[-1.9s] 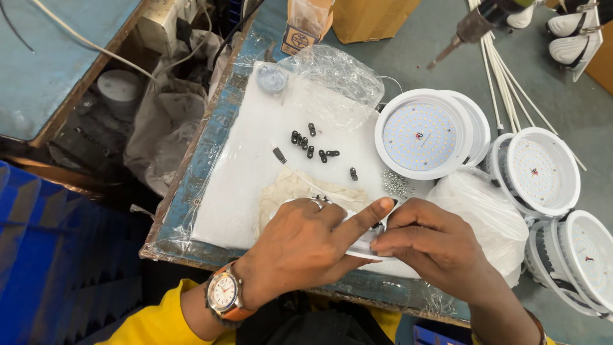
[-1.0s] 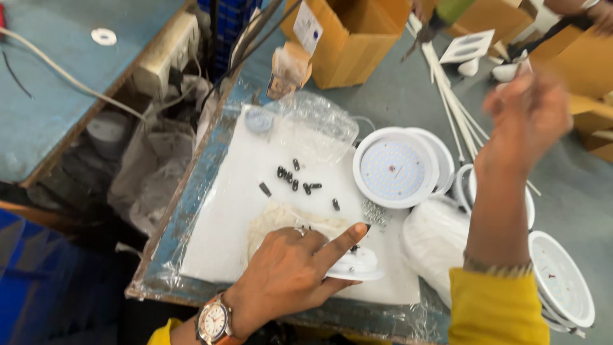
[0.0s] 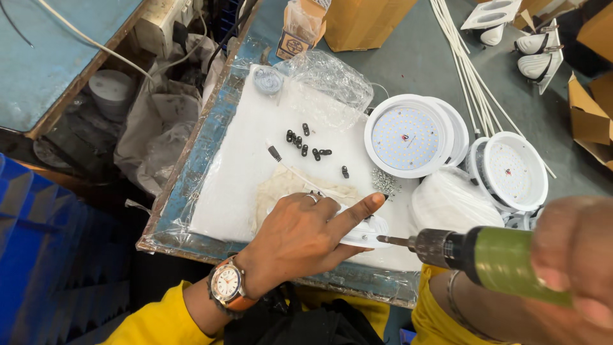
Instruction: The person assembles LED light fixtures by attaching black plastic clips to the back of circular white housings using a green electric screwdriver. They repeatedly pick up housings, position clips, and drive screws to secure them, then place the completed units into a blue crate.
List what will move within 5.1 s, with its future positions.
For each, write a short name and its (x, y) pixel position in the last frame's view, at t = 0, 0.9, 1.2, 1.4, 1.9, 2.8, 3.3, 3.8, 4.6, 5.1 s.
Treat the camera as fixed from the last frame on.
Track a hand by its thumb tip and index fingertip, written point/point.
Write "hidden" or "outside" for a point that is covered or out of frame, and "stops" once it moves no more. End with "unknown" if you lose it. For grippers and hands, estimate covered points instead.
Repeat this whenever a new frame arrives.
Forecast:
round white LED housing with cable: (345, 228) (346, 212) (342, 221) (325, 229) (368, 200) (325, 242) (322, 238) (336, 237) (334, 229) (342, 231)
green electric screwdriver: (522, 264) (484, 246) (485, 218) (522, 143) hidden hidden (489, 67) stops
left hand: (361, 250)/(379, 193) (371, 235)/(378, 173) (355, 247)/(366, 187) (321, 252)/(316, 187) (335, 219)/(315, 161) (322, 273)/(333, 200) (325, 275)/(338, 198) (348, 261)/(353, 193) (348, 253)/(358, 187) (355, 252)/(359, 187)
right hand: outside/(605, 272) (559, 285)/(575, 281) (599, 211)/(575, 212) (506, 173)/(484, 135) (394, 221)/(412, 194) (344, 193)/(328, 213) (401, 205)/(403, 208) (408, 186)/(408, 184) (377, 255)/(360, 230) (514, 117)/(531, 84)

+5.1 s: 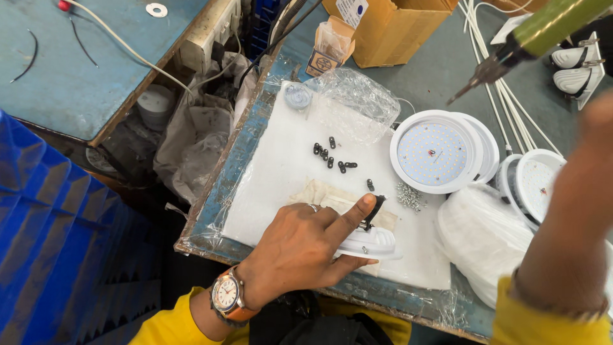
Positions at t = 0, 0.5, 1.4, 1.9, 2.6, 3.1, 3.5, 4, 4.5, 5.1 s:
green electric screwdriver: (556, 24) (543, 183) (510, 250) (506, 257) (508, 248) (506, 244) (511, 246) (516, 248) (516, 249) (523, 223)
left hand: (364, 261)/(368, 193) (365, 265)/(371, 195) (368, 267)/(376, 195) (369, 266)/(378, 196) (370, 265)/(381, 197) (371, 260)/(381, 195) (373, 260)/(382, 195) (379, 258)/(385, 197) (377, 259)/(385, 197) (374, 267)/(387, 205)
right hand: (536, 121)/(554, 85) (601, 185)/(586, 185) outside/(610, 293) (606, 298)/(608, 303) outside outside unknown

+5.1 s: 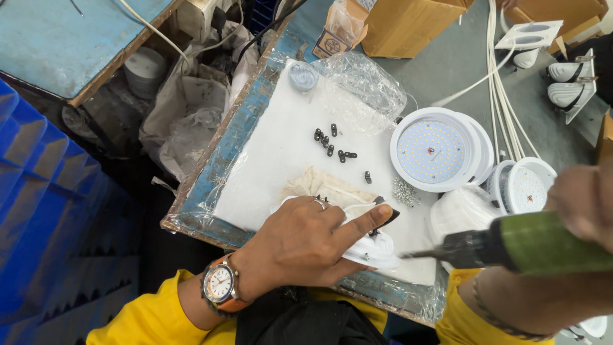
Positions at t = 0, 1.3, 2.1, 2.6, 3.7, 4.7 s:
round white LED housing with cable: (352, 241) (343, 236) (347, 243) (347, 243) (348, 238) (329, 249)
green electric screwdriver: (546, 242) hidden (560, 88) (559, 260) (496, 278) (500, 235)
left hand: (365, 271)/(386, 205) (360, 266)/(380, 199) (361, 270)/(379, 205) (364, 272)/(381, 206) (371, 267)/(385, 199) (331, 272)/(345, 225)
right hand: outside (387, 269)/(368, 241) (536, 150)/(555, 105) (586, 288)/(605, 255) (603, 334)/(603, 328) (587, 231)/(566, 207)

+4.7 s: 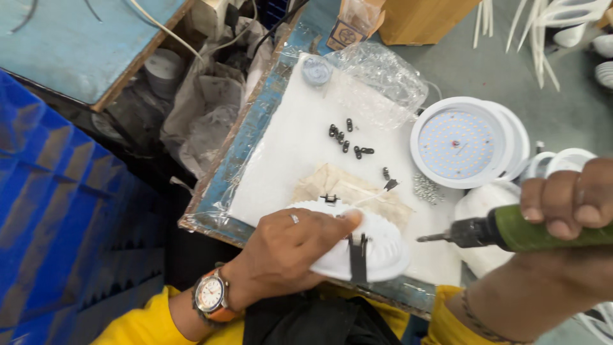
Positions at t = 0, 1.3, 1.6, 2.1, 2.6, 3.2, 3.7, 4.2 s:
round white LED housing with cable: (345, 241) (345, 210) (348, 209) (347, 206) (347, 205) (346, 205) (349, 203) (352, 212)
green electric screwdriver: (536, 228) hidden hidden hidden (593, 132) stops
left hand: (347, 265)/(361, 216) (349, 259)/(351, 193) (331, 252)/(352, 187) (327, 245)/(354, 184) (328, 245)/(354, 185) (330, 244)/(355, 188) (334, 255)/(357, 204) (335, 272)/(359, 223)
right hand: outside (371, 273)/(363, 245) (363, 192)/(364, 196) (362, 208)/(360, 200) (362, 205)/(361, 199) (361, 207)/(359, 202) (355, 240)/(356, 228) (402, 191)/(397, 180)

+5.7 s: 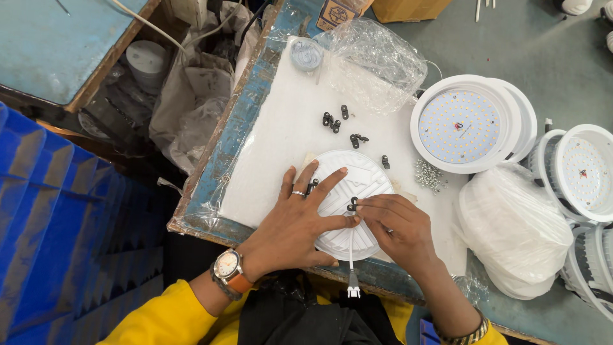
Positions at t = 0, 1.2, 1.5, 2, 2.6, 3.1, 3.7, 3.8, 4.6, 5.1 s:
green electric screwdriver: hidden outside outside (531, 179) (519, 183) (527, 191) (513, 195) (513, 195) (520, 196) (518, 198)
left hand: (331, 268)/(353, 227) (345, 216)/(348, 211) (347, 215)/(347, 210) (351, 213)/(351, 212) (350, 214)/(350, 213) (353, 223)/(347, 213) (358, 232)/(349, 209) (358, 231)/(350, 209) (356, 232)/(344, 211) (355, 231)/(342, 212)
right hand: (364, 215)/(362, 209) outside outside outside/(517, 172) (606, 247)/(490, 171) outside/(511, 172) outside/(477, 182) outside/(472, 184) outside/(472, 185) (607, 273)/(473, 187)

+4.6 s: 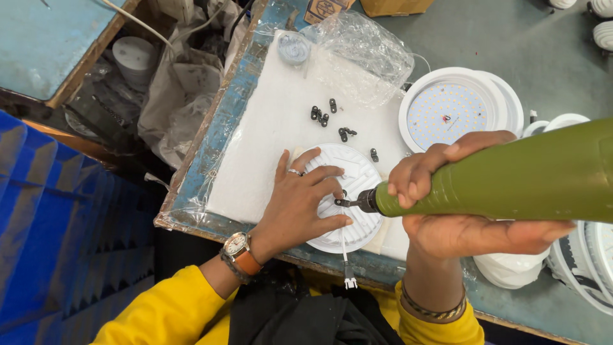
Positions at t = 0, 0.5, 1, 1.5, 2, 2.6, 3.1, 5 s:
round white LED housing with cable: (339, 197) (336, 199) (336, 205) (337, 210) (350, 201) (360, 200) (357, 197) outside
green electric screwdriver: (498, 182) (496, 184) (489, 199) (488, 202) (493, 182) (480, 184) (477, 166) hidden
left hand: (345, 223)/(334, 203) (344, 223)/(331, 204) (344, 224)/(332, 204) (344, 226)/(334, 202) (349, 223)/(342, 188) (351, 224)/(343, 187) (349, 223)/(344, 183) unknown
right hand: (585, 245)/(452, 172) (576, 252)/(454, 174) (571, 277)/(450, 188) (567, 269)/(445, 181) (597, 249)/(466, 180) (606, 227)/(469, 167) (572, 194)/(440, 160) (528, 289)/(534, 282)

